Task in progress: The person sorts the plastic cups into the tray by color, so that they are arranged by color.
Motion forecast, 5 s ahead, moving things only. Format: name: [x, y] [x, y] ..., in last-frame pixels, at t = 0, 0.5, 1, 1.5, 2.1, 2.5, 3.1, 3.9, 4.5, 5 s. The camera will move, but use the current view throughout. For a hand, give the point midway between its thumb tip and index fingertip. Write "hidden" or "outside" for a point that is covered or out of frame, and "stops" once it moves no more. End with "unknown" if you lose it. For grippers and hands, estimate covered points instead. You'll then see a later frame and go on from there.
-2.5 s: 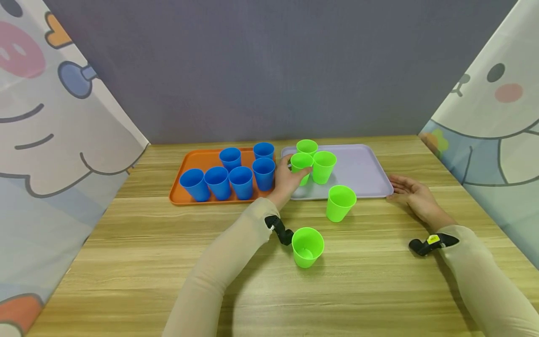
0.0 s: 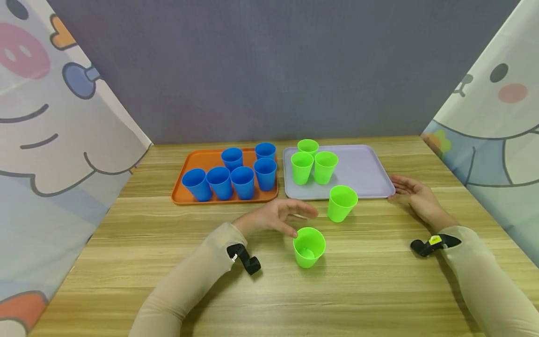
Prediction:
green plastic cup: [309, 247] [309, 247] [309, 247] [311, 245] [311, 212] [310, 198] [308, 182] stops
left hand: [306, 227] [309, 245] [310, 249] [311, 245] [312, 212] [313, 196] [311, 178] [310, 174] stops

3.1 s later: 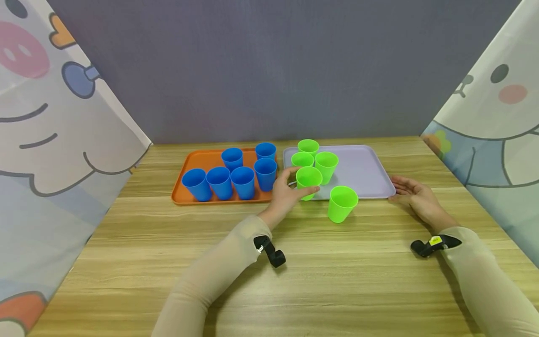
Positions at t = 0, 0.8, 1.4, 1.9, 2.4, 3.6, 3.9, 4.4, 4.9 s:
left hand: [312, 178] [310, 175] [310, 174] [309, 174] [307, 167] [336, 198] [340, 200] [347, 198] [348, 199]

